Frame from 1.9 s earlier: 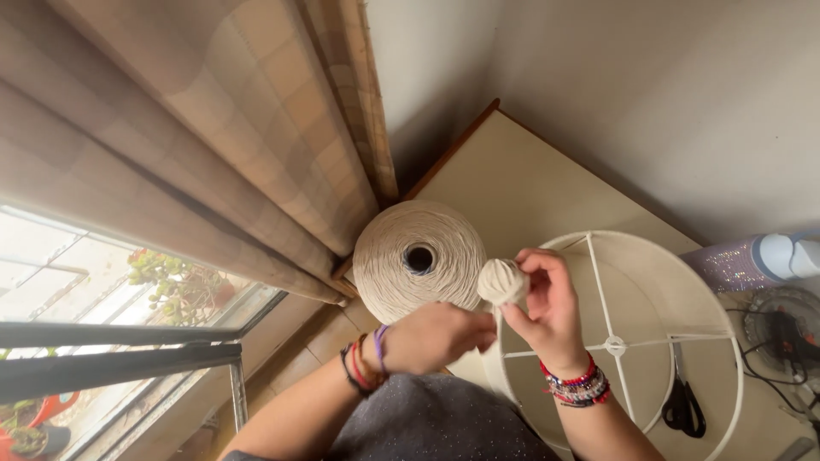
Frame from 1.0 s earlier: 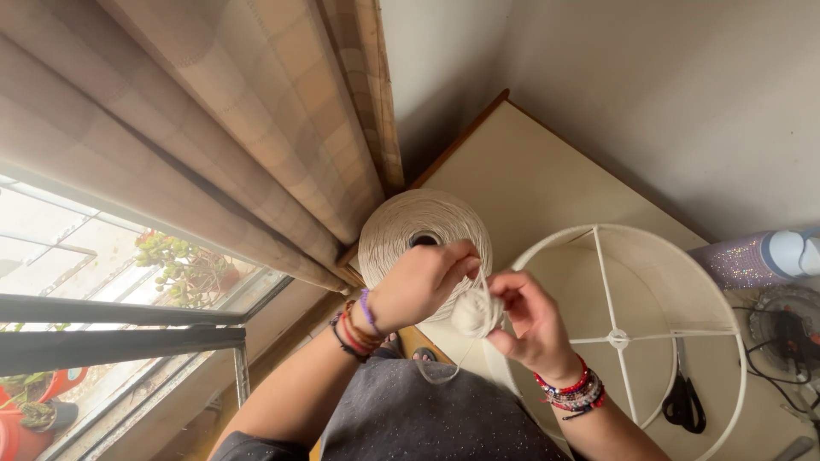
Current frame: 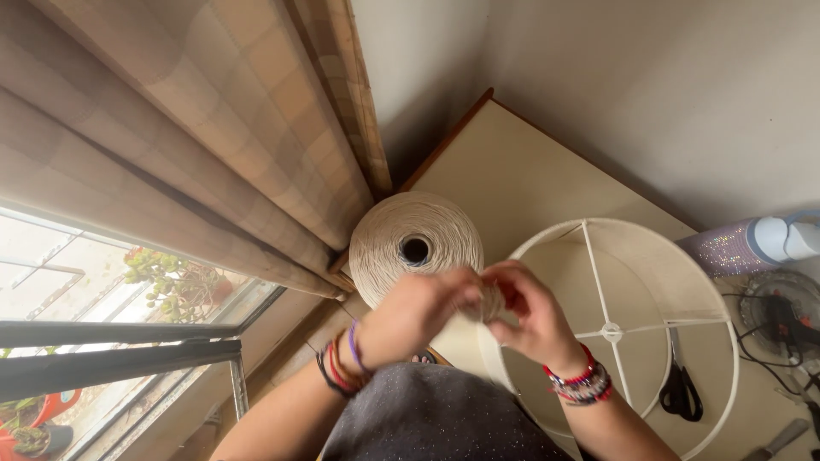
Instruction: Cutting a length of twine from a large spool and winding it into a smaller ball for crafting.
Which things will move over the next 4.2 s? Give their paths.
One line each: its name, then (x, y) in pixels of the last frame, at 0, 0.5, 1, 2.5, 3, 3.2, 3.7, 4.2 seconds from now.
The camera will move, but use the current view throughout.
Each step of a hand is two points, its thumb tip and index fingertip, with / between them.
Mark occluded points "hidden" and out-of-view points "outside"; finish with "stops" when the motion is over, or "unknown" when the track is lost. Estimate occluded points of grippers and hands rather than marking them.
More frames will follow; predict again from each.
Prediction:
small cream twine ball: (484, 301) (498, 292) (482, 286) (480, 291) (471, 324) (487, 271) (502, 315) (477, 318)
left hand: (471, 294)/(476, 299) (465, 301)/(476, 301) (482, 331)/(503, 320) (462, 290)/(468, 283) (461, 279)/(463, 294) (486, 332)/(479, 337) (456, 276)/(457, 282) (471, 285)/(476, 286)
right hand: (484, 320)/(483, 278) (511, 317)/(519, 265) (480, 314)/(486, 269) (494, 314)/(500, 253) (482, 345)/(473, 303) (489, 293)/(502, 254) (517, 359)/(510, 279) (491, 356)/(486, 293)

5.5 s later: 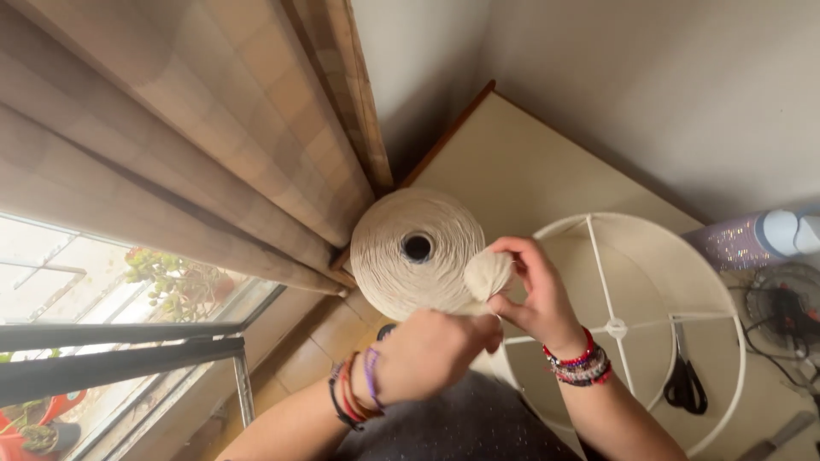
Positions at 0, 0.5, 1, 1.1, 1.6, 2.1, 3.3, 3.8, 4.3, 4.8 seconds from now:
small cream twine ball: (489, 275) (483, 301) (487, 281) (475, 314) (484, 267) (478, 312) (478, 304) (489, 276) (495, 264) (482, 282)
left hand: (485, 335)/(490, 343) (463, 269)/(463, 274) (475, 315)/(477, 320) (462, 269)/(461, 281) (484, 330)/(477, 338) (462, 278)/(459, 268) (480, 293)/(492, 305) (460, 323)/(473, 328) (498, 343)/(490, 348) (466, 298)/(456, 301)
right hand: (486, 298)/(495, 246) (508, 335)/(496, 271) (484, 300)/(487, 256) (494, 339)/(478, 284) (488, 292)/(503, 246) (509, 343)/(489, 286) (479, 336)/(484, 273) (498, 301)/(513, 241) (497, 284)/(516, 245) (502, 301)/(486, 258)

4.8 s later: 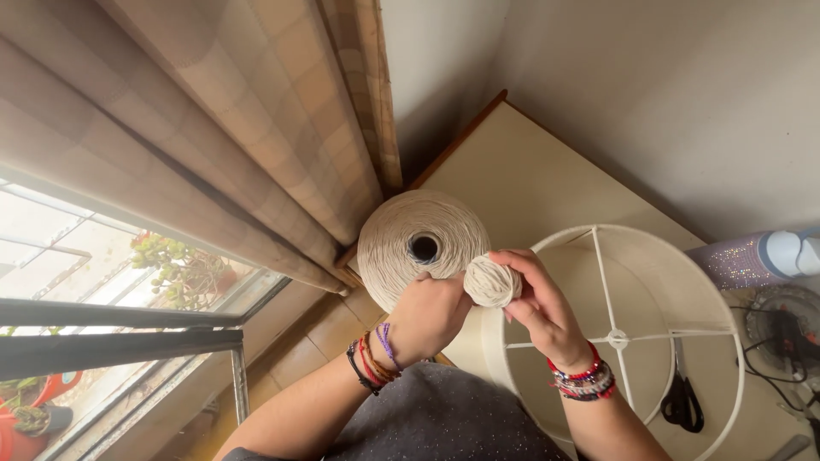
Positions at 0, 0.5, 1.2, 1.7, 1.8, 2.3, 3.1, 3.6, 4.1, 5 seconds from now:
small cream twine ball: (492, 280) (524, 291) (481, 316) (511, 264) (496, 286) (502, 275) (488, 285) (508, 279) (485, 324) (501, 296)
left hand: (474, 297)/(464, 299) (457, 268)/(462, 274) (483, 275)/(487, 287) (490, 332)/(486, 339) (497, 294)/(501, 305) (488, 299)/(488, 306) (492, 315)/(504, 323) (489, 320)/(488, 332) (476, 278)/(479, 283) (495, 317)/(501, 327)
right hand: (511, 300)/(497, 258) (550, 290)/(509, 261) (486, 339)/(491, 281) (514, 286)/(530, 236) (491, 312)/(498, 257) (503, 298)/(516, 241) (486, 315)/(497, 260) (509, 307)/(524, 249) (492, 354)/(488, 296) (504, 332)/(494, 272)

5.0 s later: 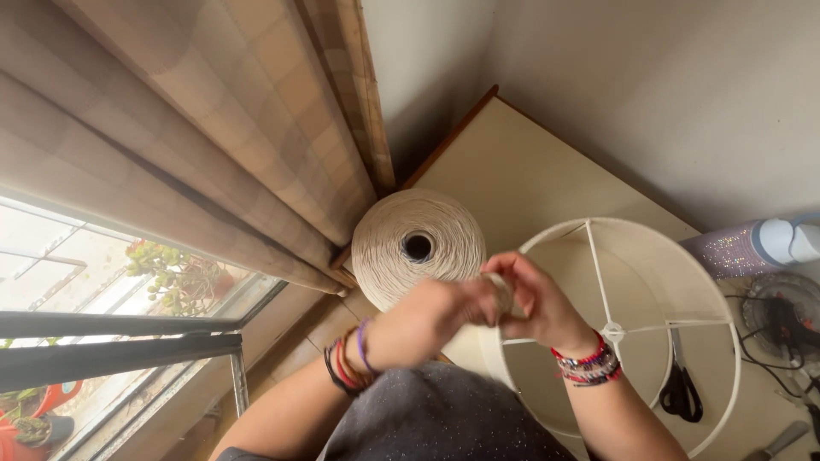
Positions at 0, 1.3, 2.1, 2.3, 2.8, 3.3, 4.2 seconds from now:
small cream twine ball: (493, 295) (481, 303) (482, 297) (485, 298) (473, 298) (494, 277) (481, 284)
left hand: (487, 316)/(493, 326) (474, 305)/(488, 312) (477, 271)/(477, 274) (470, 261)/(472, 274) (466, 250)/(469, 256) (464, 306)/(466, 316) (482, 292)/(491, 309)
right hand: (497, 331)/(486, 271) (479, 328)/(478, 272) (483, 320)/(491, 247) (496, 316)/(495, 244) (480, 335)/(485, 274) (494, 303)/(509, 243) (479, 316)/(491, 259)

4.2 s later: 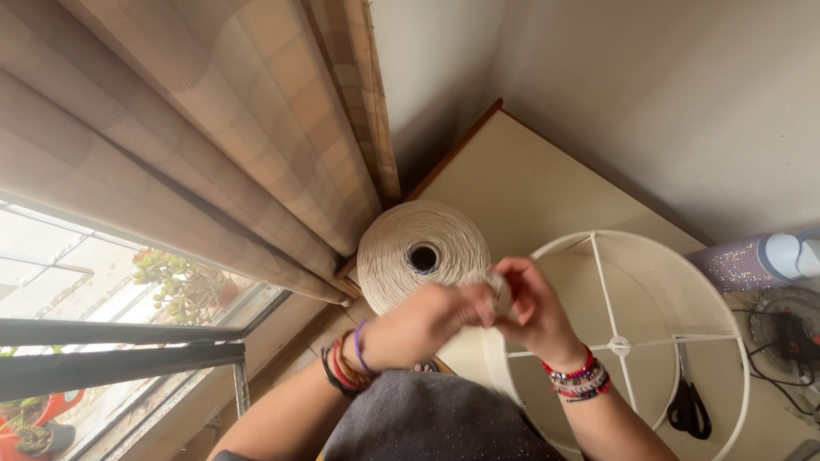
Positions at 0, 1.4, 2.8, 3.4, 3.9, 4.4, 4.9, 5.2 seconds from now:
small cream twine ball: (488, 293) (497, 321) (489, 325) (484, 288) (483, 317) (495, 281) (488, 312) (493, 289)
left hand: (490, 302)/(499, 320) (469, 269)/(472, 273) (477, 267)/(475, 280) (493, 316)/(500, 326) (478, 268)/(478, 263) (506, 357)/(502, 364) (488, 272)/(481, 276) (488, 326)/(505, 328)
right hand: (486, 325)/(498, 269) (511, 368)/(509, 276) (508, 355)/(500, 293) (483, 325)/(498, 258) (495, 362)/(498, 290) (504, 307)/(512, 259) (501, 334)/(495, 287) (497, 324)/(504, 271)

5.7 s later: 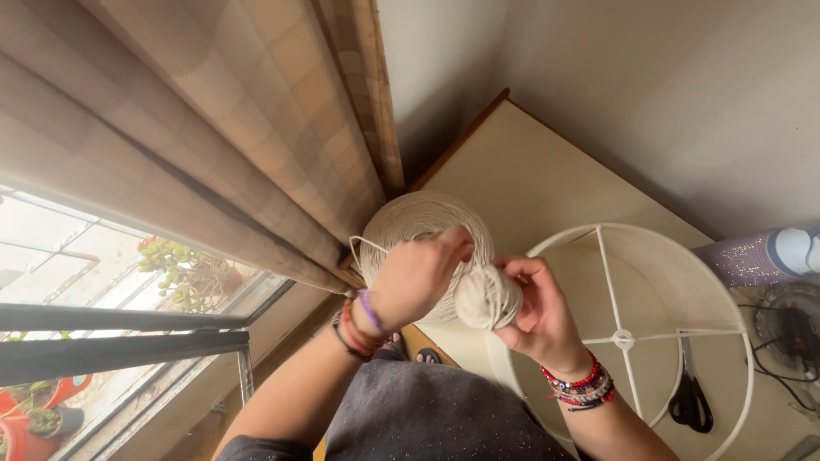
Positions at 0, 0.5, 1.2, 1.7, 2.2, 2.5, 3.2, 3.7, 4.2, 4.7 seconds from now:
small cream twine ball: (487, 297) (502, 282) (483, 297) (510, 277) (498, 279) (499, 279) (486, 298) (499, 310) (509, 275) (490, 308)
left hand: (467, 251)/(464, 253) (469, 302)/(467, 311) (478, 259)/(475, 257) (495, 289)/(492, 290) (504, 321)/(504, 323) (473, 276)/(477, 272) (477, 262)/(481, 267) (480, 256)/(481, 268) (493, 321)/(486, 326) (492, 295)/(497, 308)
right hand: (489, 334)/(507, 273) (512, 310)/(525, 269) (487, 335)/(504, 279) (515, 305)/(529, 254) (499, 311)/(511, 252) (525, 286)/(516, 247) (489, 312)/(488, 265) (513, 344)/(504, 278) (502, 300)/(530, 250) (493, 333)/(501, 269)

